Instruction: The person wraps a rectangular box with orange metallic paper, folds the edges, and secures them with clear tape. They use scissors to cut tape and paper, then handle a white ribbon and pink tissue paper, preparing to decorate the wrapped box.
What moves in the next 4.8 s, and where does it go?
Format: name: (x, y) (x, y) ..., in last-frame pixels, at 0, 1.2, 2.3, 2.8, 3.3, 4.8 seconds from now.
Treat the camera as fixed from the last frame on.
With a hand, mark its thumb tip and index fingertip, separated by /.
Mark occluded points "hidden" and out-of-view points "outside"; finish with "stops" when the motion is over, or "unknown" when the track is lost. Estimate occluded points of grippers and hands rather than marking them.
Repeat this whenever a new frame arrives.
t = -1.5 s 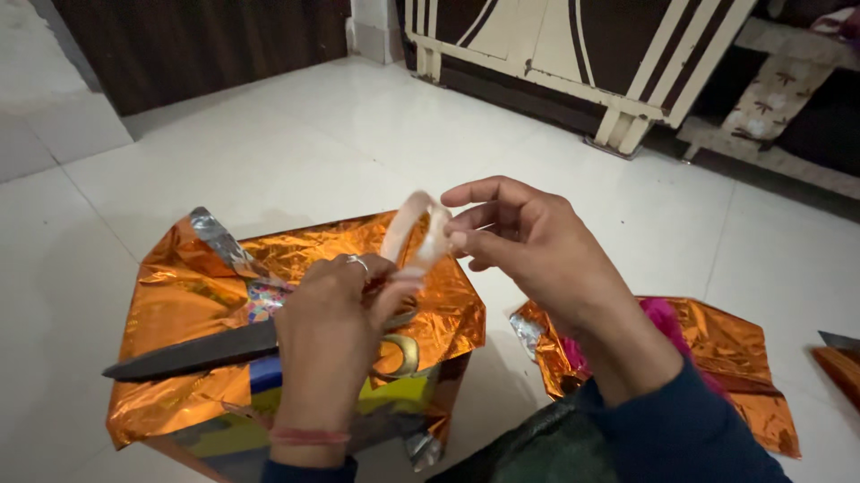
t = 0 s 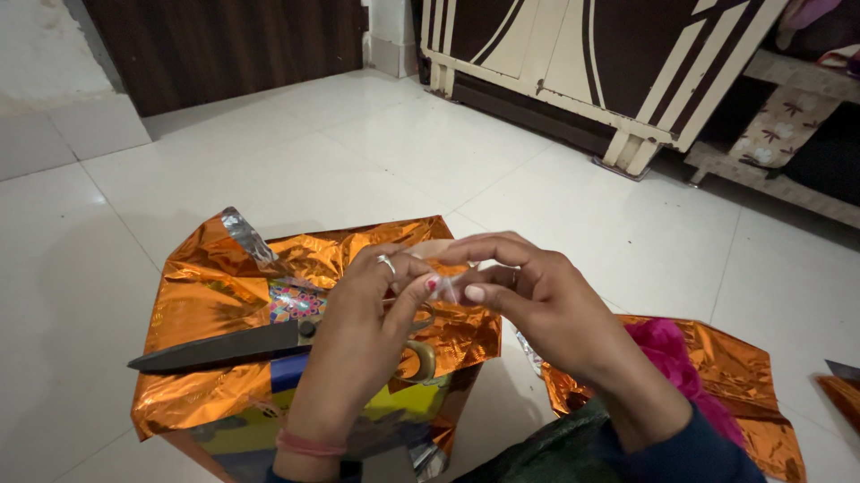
clear tape roll: (437, 262) (430, 268) (521, 341) (473, 337) (467, 333) (459, 303)
left hand: (427, 280)/(425, 280) (429, 282)/(433, 288) (420, 283)/(417, 253) (402, 295)/(412, 242) (391, 308)/(393, 301) (421, 326)/(410, 331)
right hand: (461, 290)/(441, 258) (453, 296)/(442, 282) (524, 274)/(516, 273) (459, 294)/(456, 292) (448, 291)/(448, 294) (425, 276)/(417, 262)

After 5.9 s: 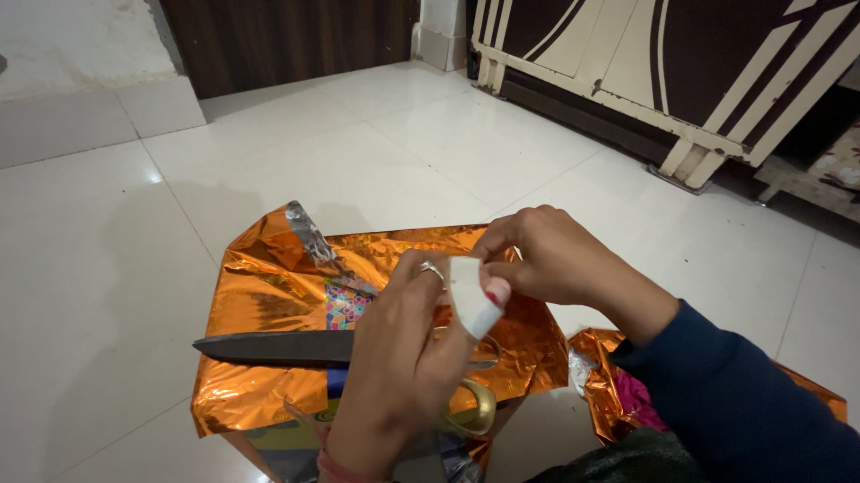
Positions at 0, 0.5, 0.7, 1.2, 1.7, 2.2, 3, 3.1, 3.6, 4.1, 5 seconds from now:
clear tape roll: (473, 297) (462, 290) (462, 290) (474, 293) (482, 302) (466, 285) (429, 270) (421, 264) (425, 234) (433, 232) (415, 238)
large brass-handled scissors: (343, 349) (343, 349) (343, 349) (343, 349) (343, 349) (343, 349) (343, 349) (343, 349) (343, 349) (343, 349) (526, 384)
left hand: (488, 295)/(474, 288) (470, 283)/(454, 299) (474, 278)/(455, 302) (491, 281)/(458, 310) (479, 319)/(461, 292) (454, 296)/(443, 283) (413, 255)/(437, 264) (396, 241)/(423, 255) (462, 289)/(411, 179) (436, 271)/(421, 251) (416, 265)/(414, 271)
right hand: (484, 279)/(477, 265) (469, 278)/(474, 264) (472, 277)/(474, 265) (484, 285)/(469, 257) (480, 289)/(467, 260) (472, 280)/(473, 256) (473, 293)/(469, 277) (471, 296)/(470, 279) (462, 288)/(466, 271) (462, 384)/(454, 351) (566, 404)/(568, 365)

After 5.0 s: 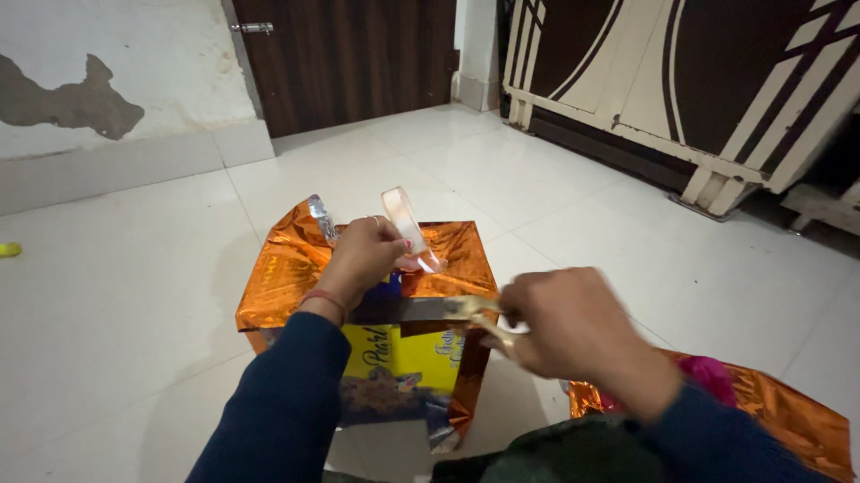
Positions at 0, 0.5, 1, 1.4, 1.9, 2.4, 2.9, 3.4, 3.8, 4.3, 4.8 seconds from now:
clear tape roll: (404, 224) (404, 222) (413, 218) (421, 221) (422, 220) (402, 215) (402, 216) (394, 207) (372, 192) (207, 194) (227, 209)
large brass-handled scissors: (454, 309) (552, 274) (540, 278) (531, 276) (531, 279) (536, 279) (550, 275) (509, 243) (459, 250) (430, 252) (429, 247)
orange metallic wrapping paper on box: (329, 262) (329, 262) (329, 262) (329, 262) (329, 262) (329, 262) (329, 262) (329, 262) (329, 262) (329, 262) (269, 230)
left hand: (404, 243)/(404, 249) (406, 246)/(410, 246) (411, 249)/(410, 252) (415, 248)/(411, 252) (415, 249)/(412, 255) (408, 239)/(409, 242) (405, 241)/(406, 244) (399, 234)/(400, 238) (379, 215)/(389, 202) (224, 209)/(234, 195) (235, 219)/(245, 212)
right hand: (495, 338)/(504, 315) (575, 320)/(610, 302) (569, 318)/(592, 297) (561, 311)/(580, 293) (564, 313)/(585, 302) (555, 314)/(581, 303) (577, 317)/(605, 312) (526, 292)/(557, 287) (473, 311)/(489, 274) (395, 216)/(394, 212) (304, 240)/(315, 212)

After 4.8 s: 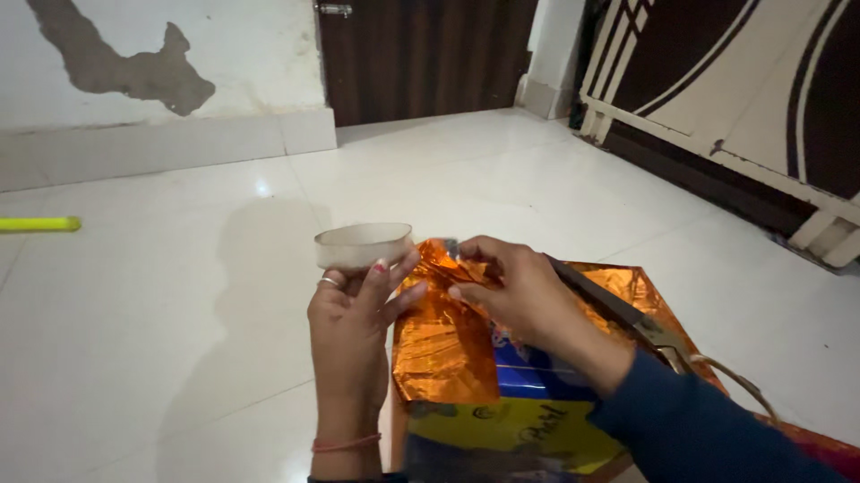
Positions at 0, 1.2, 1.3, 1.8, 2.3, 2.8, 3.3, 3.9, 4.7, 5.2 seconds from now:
clear tape roll: (363, 246) (375, 242) (380, 245) (392, 246) (387, 250) (383, 245) (384, 244) (383, 250) (391, 249) (395, 247)
orange metallic wrapping paper on box: (464, 302) (509, 303) (514, 298) (463, 330) stops
left hand: (377, 261)/(380, 248) (390, 263)/(392, 247) (392, 269)/(395, 253) (401, 278)/(401, 260) (396, 276)/(395, 258) (394, 273)/(395, 263) (390, 271)/(392, 263) (392, 271)/(381, 256) (401, 277)/(396, 261) (402, 276)/(402, 265)
right hand: (445, 289)/(454, 252) (415, 381)/(402, 319) (414, 375)/(402, 322) (496, 255)/(478, 246) (480, 270)/(458, 272) (440, 278)/(430, 270) (428, 286)/(424, 289) (426, 289)/(426, 287) (431, 292)/(435, 293) (438, 293)/(444, 275)

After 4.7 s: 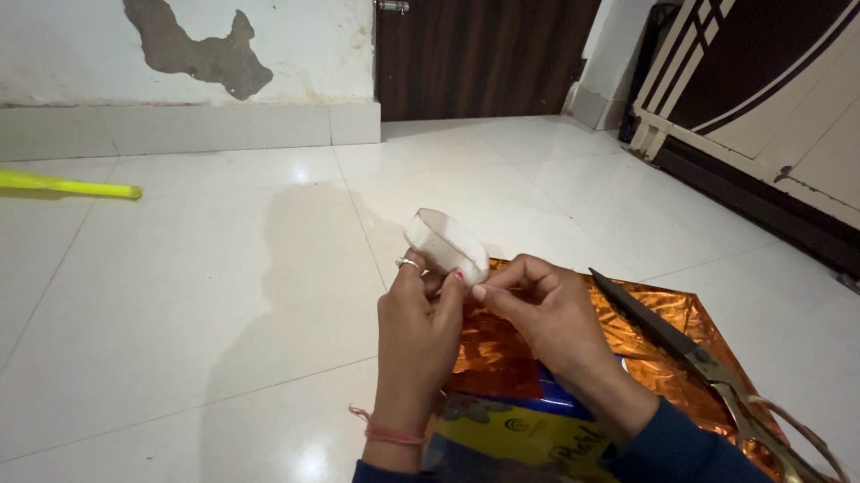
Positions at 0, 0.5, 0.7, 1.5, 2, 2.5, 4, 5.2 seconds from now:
clear tape roll: (446, 246) (450, 244) (444, 243) (439, 244) (438, 249) (434, 250) (434, 264) (386, 277)
left hand: (455, 273)/(450, 258) (456, 273)/(454, 263) (452, 270)/(449, 262) (448, 270)/(446, 255) (446, 278)/(443, 272) (434, 281)/(435, 268) (419, 293)/(429, 286) (370, 307)/(375, 304)
right hand: (481, 292)/(485, 294) (487, 294)/(493, 277) (483, 294)/(482, 273) (484, 290)/(481, 275) (480, 291)/(486, 290) (484, 290)/(473, 285) (501, 313)/(457, 299) (498, 315)/(444, 292)

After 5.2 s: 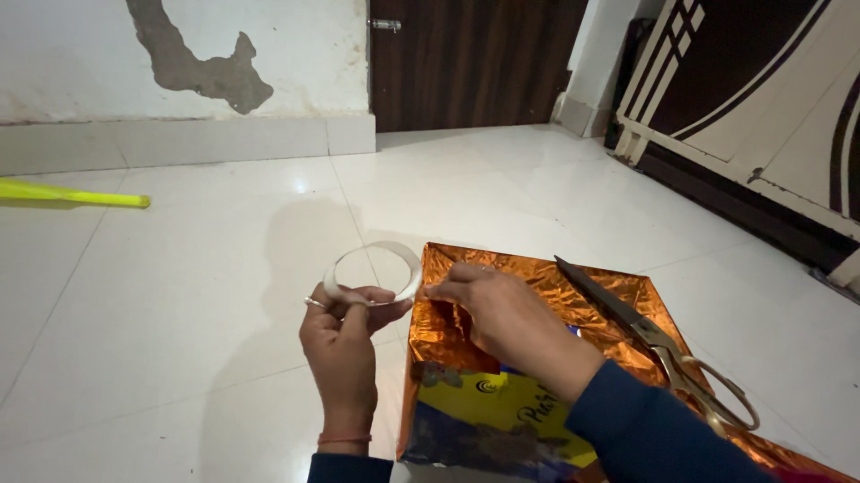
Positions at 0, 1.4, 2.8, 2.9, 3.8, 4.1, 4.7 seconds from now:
clear tape roll: (372, 274) (378, 273) (366, 270) (369, 269) (368, 265) (376, 264) (391, 266)
large brass-handled scissors: (650, 334) (645, 331) (513, 313) (515, 313) (547, 336) (534, 339) (517, 343)
left hand: (358, 301)/(363, 298) (408, 305)/(411, 292) (389, 294)/(400, 286) (389, 291)/(403, 284) (389, 291)/(400, 282) (398, 291)/(406, 282) (408, 293)/(413, 283)
right hand: (476, 306)/(427, 287) (659, 370)/(653, 349) (558, 395)/(571, 379) (550, 389)/(564, 374) (592, 409)/(613, 377) (591, 409)/(599, 379) (580, 413)/(588, 395)

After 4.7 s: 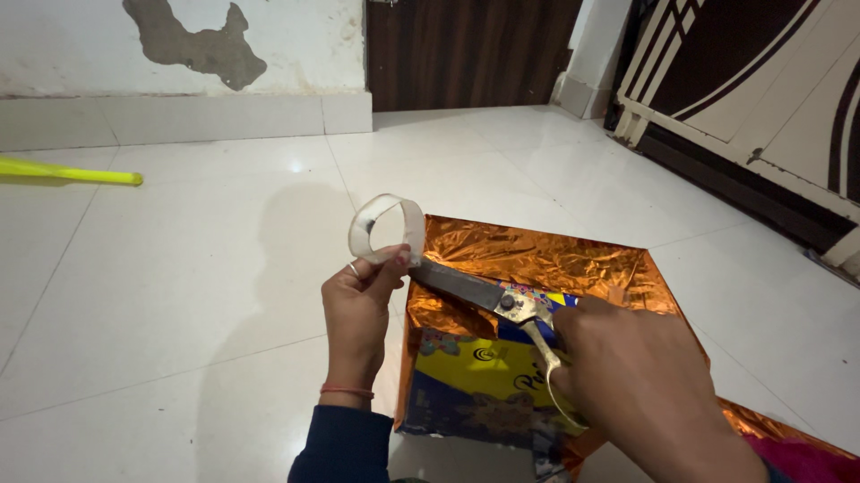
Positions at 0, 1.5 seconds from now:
large brass-handled scissors: (509, 303) (597, 247)
right hand: (569, 370)/(578, 354) (605, 311)/(636, 296)

